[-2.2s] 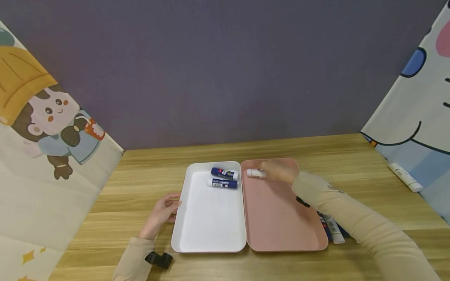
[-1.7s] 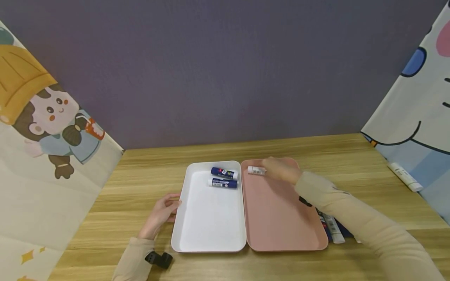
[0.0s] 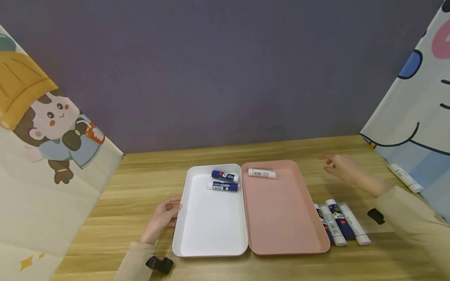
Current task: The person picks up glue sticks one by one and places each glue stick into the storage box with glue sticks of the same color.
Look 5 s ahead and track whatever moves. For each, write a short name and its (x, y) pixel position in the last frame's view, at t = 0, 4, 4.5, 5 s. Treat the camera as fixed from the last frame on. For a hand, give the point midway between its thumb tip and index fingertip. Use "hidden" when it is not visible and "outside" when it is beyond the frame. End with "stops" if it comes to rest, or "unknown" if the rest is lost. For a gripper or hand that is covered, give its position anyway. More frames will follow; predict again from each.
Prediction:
white glue stick: (406, 178) hidden hidden (378, 168)

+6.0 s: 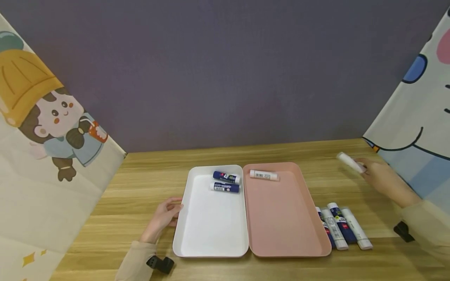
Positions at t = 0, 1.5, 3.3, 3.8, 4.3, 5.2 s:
white glue stick: (352, 164) (302, 168) hidden hidden hidden (266, 189)
right hand: (363, 167) (312, 170) unknown

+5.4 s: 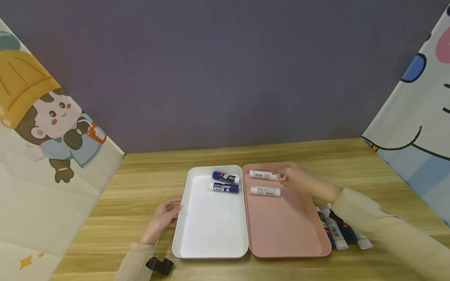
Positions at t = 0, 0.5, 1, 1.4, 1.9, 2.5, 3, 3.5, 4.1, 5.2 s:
white glue stick: (362, 240) (362, 240) (362, 240) (362, 240) (362, 240) (362, 240) (362, 240) (360, 229) (359, 222) (313, 196)
right hand: (280, 179) (291, 180) (306, 184) (318, 191) (332, 200) (343, 207) (346, 211) (350, 214) (350, 208) (304, 187)

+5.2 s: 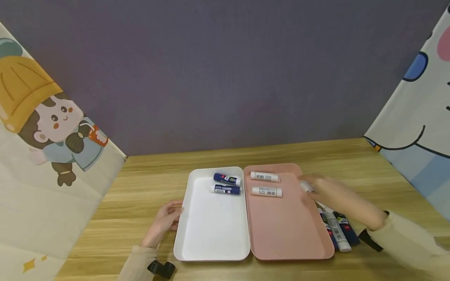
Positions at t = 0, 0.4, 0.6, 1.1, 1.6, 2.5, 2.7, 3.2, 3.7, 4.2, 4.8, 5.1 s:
white glue stick: (315, 198) (303, 196) (298, 195) (287, 197) (280, 200) (273, 208) (272, 209) (266, 220) stops
right hand: (306, 188) (293, 187) (287, 188) (276, 190) (267, 195) (262, 201) (261, 202) (260, 200) (265, 200) (274, 197) (289, 192) (299, 192)

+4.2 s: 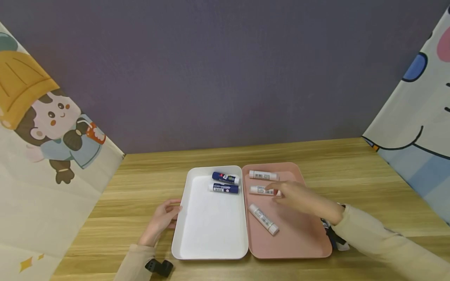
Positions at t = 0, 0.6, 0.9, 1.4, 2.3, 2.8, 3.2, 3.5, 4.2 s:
right hand: (272, 196) (288, 191) (297, 191) (314, 195) (339, 204) (339, 208) stops

